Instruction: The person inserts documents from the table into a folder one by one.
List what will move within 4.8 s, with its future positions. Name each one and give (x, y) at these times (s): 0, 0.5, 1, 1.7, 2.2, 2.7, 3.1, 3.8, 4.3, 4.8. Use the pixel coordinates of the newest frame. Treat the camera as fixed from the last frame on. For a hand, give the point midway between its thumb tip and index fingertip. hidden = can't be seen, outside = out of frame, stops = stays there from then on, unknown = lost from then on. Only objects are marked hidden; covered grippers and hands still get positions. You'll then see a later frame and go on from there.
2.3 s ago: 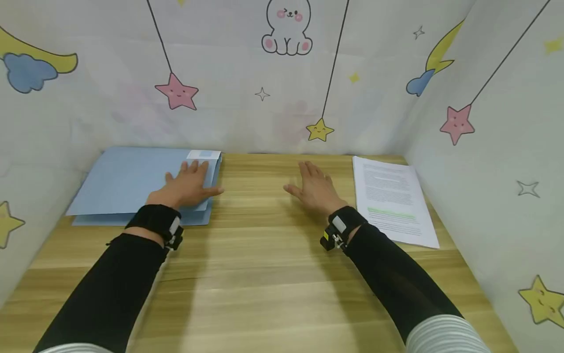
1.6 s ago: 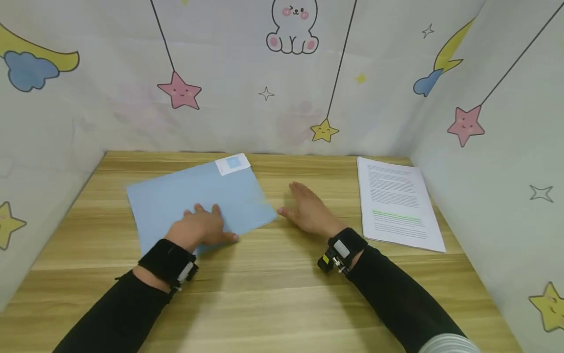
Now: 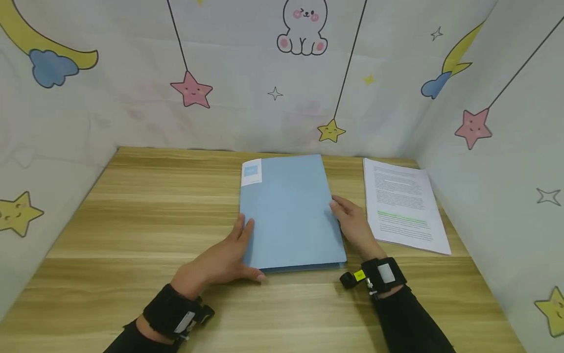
light blue folder: (290, 212) (307, 209) (287, 218) (263, 219) (263, 223) (260, 228) (253, 232) stops
left hand: (254, 244) (269, 235) (256, 210) (176, 197) (194, 217) (250, 215) (250, 220) stops

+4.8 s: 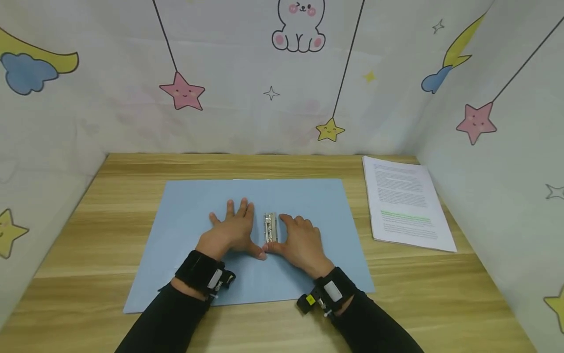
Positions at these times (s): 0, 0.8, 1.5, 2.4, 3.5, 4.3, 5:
light blue folder: (252, 239) (252, 239) (251, 240) (242, 237) (239, 240) (232, 235) (232, 235)
text document with green highlight: (406, 202) (406, 202) (406, 202) (406, 202) (404, 204) (389, 201) (380, 201)
left hand: (254, 227) (258, 218) (250, 211) (251, 238) (249, 237) (243, 232) unknown
right hand: (268, 230) (272, 224) (272, 234) (271, 231) (363, 219) (353, 216) (381, 226)

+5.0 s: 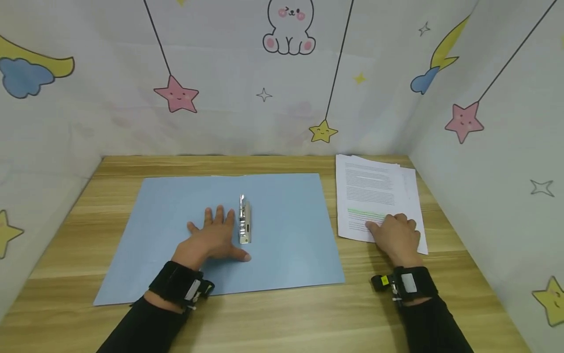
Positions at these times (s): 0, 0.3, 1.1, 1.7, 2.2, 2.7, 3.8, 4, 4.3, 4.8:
text document with green highlight: (371, 199) (371, 200) (372, 198) (369, 199) (348, 191) (295, 218) (285, 225) stops
right hand: (373, 224) (387, 224) (392, 221) (395, 216) (363, 215) (322, 233) (312, 234) stops

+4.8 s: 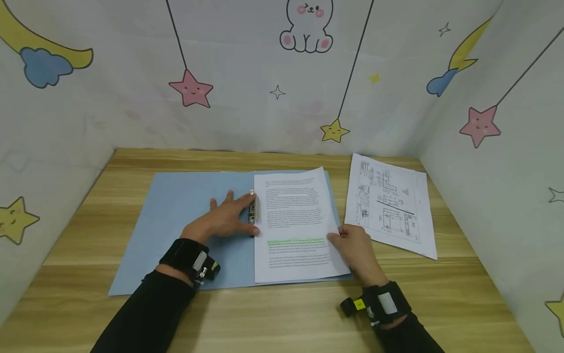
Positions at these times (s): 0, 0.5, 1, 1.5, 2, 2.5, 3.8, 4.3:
right hand: (325, 236) (326, 234) (329, 231) (359, 215) (361, 227) (389, 226) (409, 220) unknown

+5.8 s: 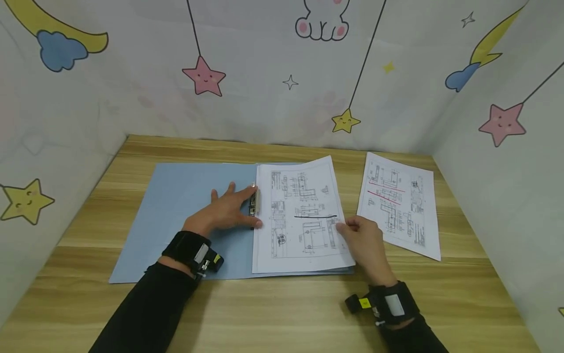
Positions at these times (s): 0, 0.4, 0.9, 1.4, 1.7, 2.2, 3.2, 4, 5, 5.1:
technical drawing with red lines: (398, 204) (398, 204) (398, 204) (398, 204) (398, 204) (398, 204) (401, 204) (391, 202) (379, 197) (379, 197)
right hand: (333, 223) (331, 223) (329, 224) (331, 220) (327, 222) (321, 222) (365, 220) (382, 226) (396, 228) (397, 227)

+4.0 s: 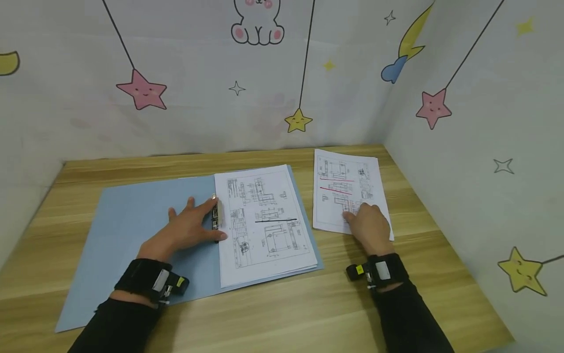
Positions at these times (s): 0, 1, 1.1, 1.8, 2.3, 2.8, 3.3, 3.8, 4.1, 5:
technical drawing with red lines: (350, 191) (339, 189) (339, 189) (346, 185) (314, 183) (271, 203) (261, 217) (260, 219) stops
right hand: (346, 216) (359, 216) (360, 215) (373, 200) (338, 209) (306, 220) (296, 227) (296, 229) (296, 230) (293, 220)

